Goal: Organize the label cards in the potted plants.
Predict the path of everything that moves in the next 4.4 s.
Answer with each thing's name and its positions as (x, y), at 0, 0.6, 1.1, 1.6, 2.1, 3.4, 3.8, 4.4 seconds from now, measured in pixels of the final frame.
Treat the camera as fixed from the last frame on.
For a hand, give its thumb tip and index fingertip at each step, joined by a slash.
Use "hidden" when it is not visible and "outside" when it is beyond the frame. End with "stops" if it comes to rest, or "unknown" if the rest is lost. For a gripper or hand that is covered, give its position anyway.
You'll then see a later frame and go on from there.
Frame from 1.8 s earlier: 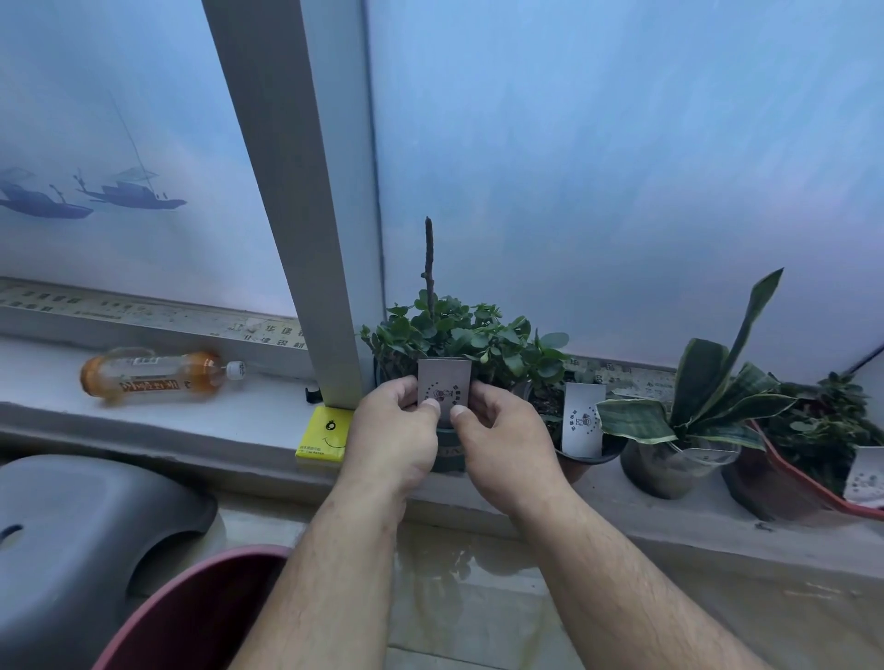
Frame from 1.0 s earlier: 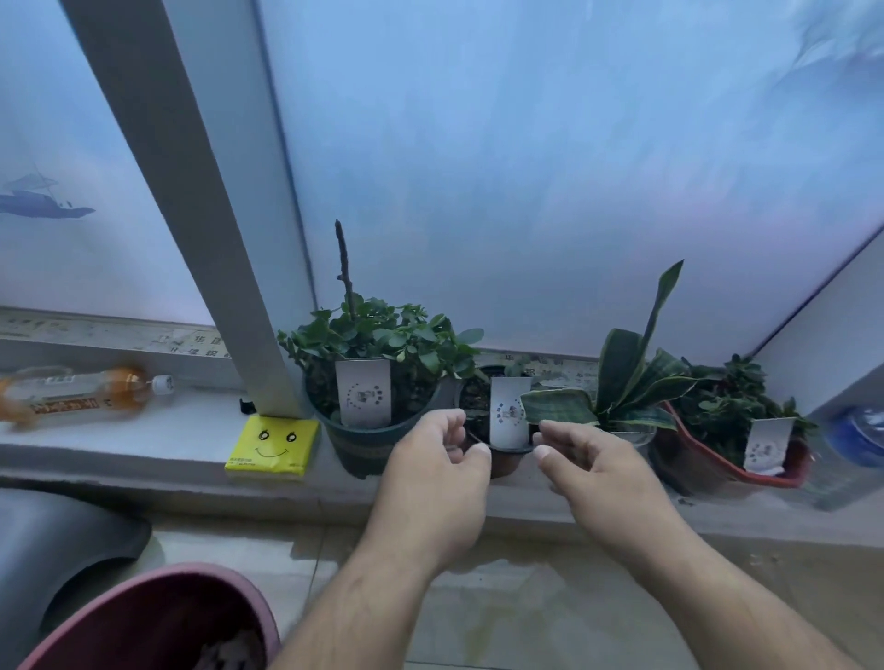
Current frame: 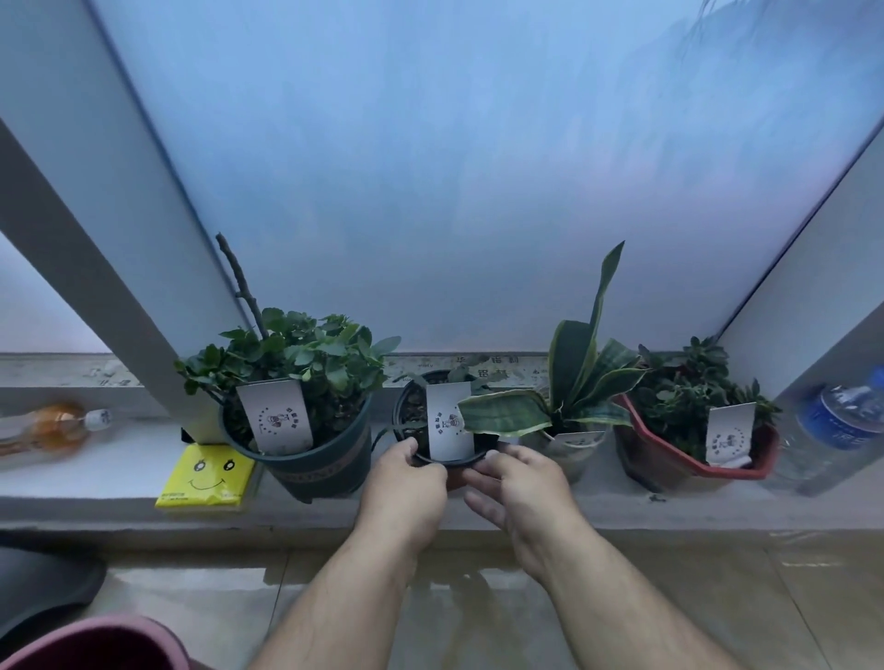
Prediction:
white label card with round logo: (449, 421) (435, 425) stops
small brown plant pot with black rim: (439, 442) (431, 447) (429, 446) (421, 437) stops
left hand: (438, 474)/(447, 453) (423, 475)/(413, 449) (419, 473)/(405, 445) (408, 460)/(392, 426) (426, 473)/(420, 418) (419, 466)/(407, 422) (424, 467)/(408, 420) (416, 471)/(439, 459)
right hand: (486, 461)/(483, 458) (465, 464)/(463, 465) (461, 462)/(460, 462) (478, 461)/(466, 459) (443, 479)/(438, 437) (449, 463)/(440, 433) (437, 460)/(448, 428) (453, 467)/(450, 435)

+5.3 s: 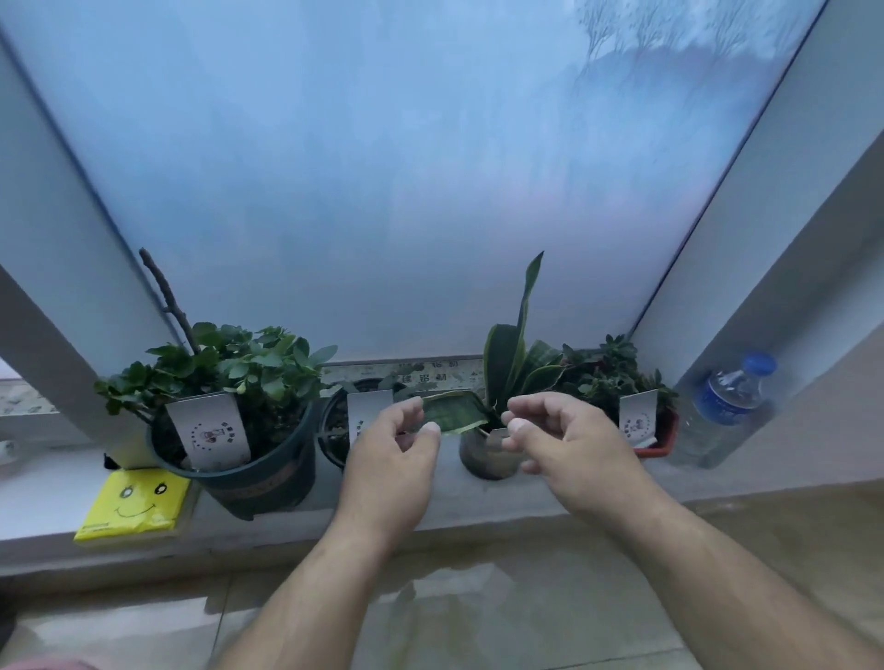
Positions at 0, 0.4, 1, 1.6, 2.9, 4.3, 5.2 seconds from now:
left hand: (433, 421)/(423, 393) (495, 453)/(483, 406) (503, 463)/(490, 411) (504, 454)/(495, 406) (497, 463)/(489, 414) (497, 462)/(488, 410) (499, 447)/(487, 404)
right hand: (514, 422)/(509, 409) (546, 417)/(536, 414) (547, 419)/(533, 416) (549, 418)/(536, 409) (541, 420)/(531, 409) (545, 428)/(538, 416) (545, 424)/(538, 415)

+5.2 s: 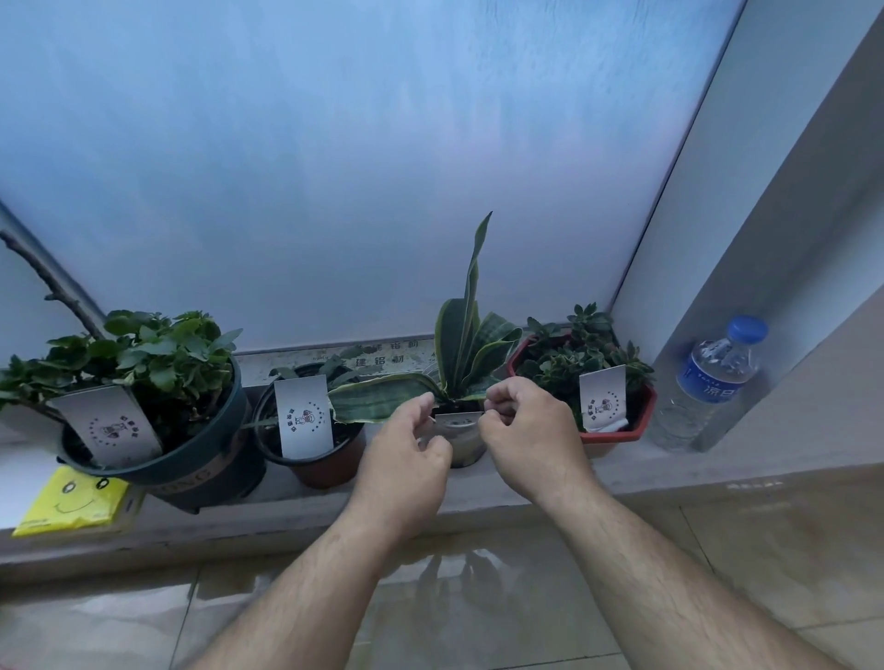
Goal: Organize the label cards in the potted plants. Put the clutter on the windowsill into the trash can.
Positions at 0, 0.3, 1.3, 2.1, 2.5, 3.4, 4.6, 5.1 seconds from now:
small white label card: (457, 419) (462, 418) (478, 417) (478, 417) (478, 417) hidden hidden hidden
white label card with folded base: (602, 399) (605, 399) (614, 398) (617, 400) (617, 397) (639, 399) hidden hidden
clear water bottle with blue cap and label: (707, 383) (707, 383) (707, 383) (707, 383) (707, 383) (710, 375) (408, 453) outside
left hand: (435, 434)/(427, 386) (467, 410)/(460, 373) (589, 432)/(610, 387) (592, 433)/(615, 386) (586, 434)/(618, 389) (616, 367)/(608, 325) (313, 382)/(302, 326) unknown
right hand: (489, 407)/(482, 397) (558, 362)/(550, 360) (643, 401)/(625, 393) (643, 399)/(629, 398) (645, 401)/(627, 407) (758, 310)/(755, 298) (393, 383)/(392, 356) outside

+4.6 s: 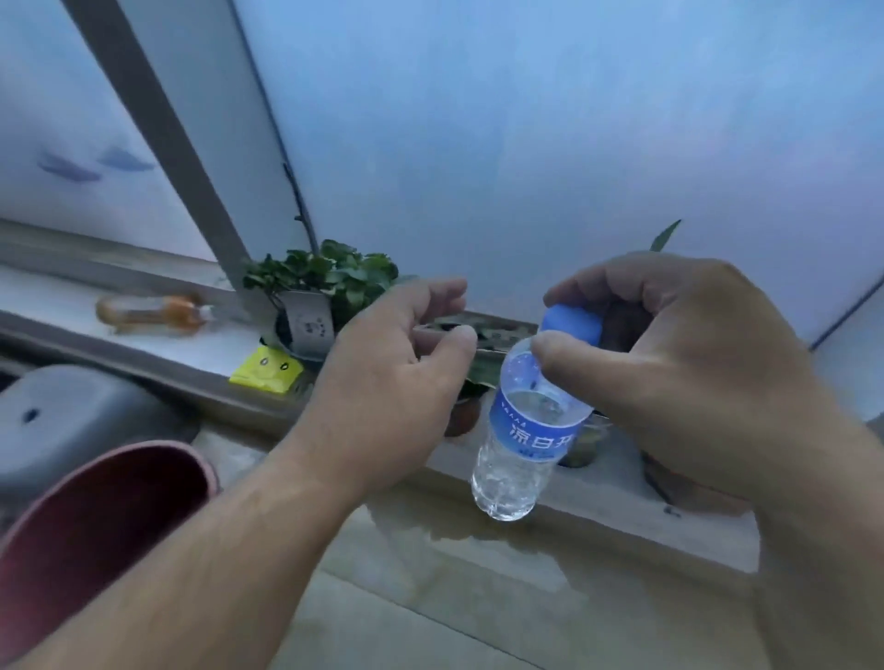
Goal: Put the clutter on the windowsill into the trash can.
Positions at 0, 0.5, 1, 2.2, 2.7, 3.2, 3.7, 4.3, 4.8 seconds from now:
clear water bottle with blue cap and label: (533, 419) (58, 480) (140, 595) (181, 577) stops
yellow smiley tissue pack: (267, 370) (267, 370) (267, 370) (275, 369) (293, 371) (179, 467) (171, 572) stops
dark pink plastic trash can: (97, 536) (97, 536) (97, 536) (97, 536) (97, 536) (97, 536) (97, 536) (97, 536) (82, 559)
left hand: (477, 328)/(480, 280) outside outside outside outside outside outside (31, 455)/(49, 422) (2, 528)/(4, 529)
right hand: (553, 345)/(558, 322) outside (90, 573)/(112, 552) (244, 384)/(260, 372) (279, 390)/(279, 392) (125, 468)/(130, 476) (119, 490)/(136, 487) (194, 516)/(218, 496) (198, 526)/(198, 544)

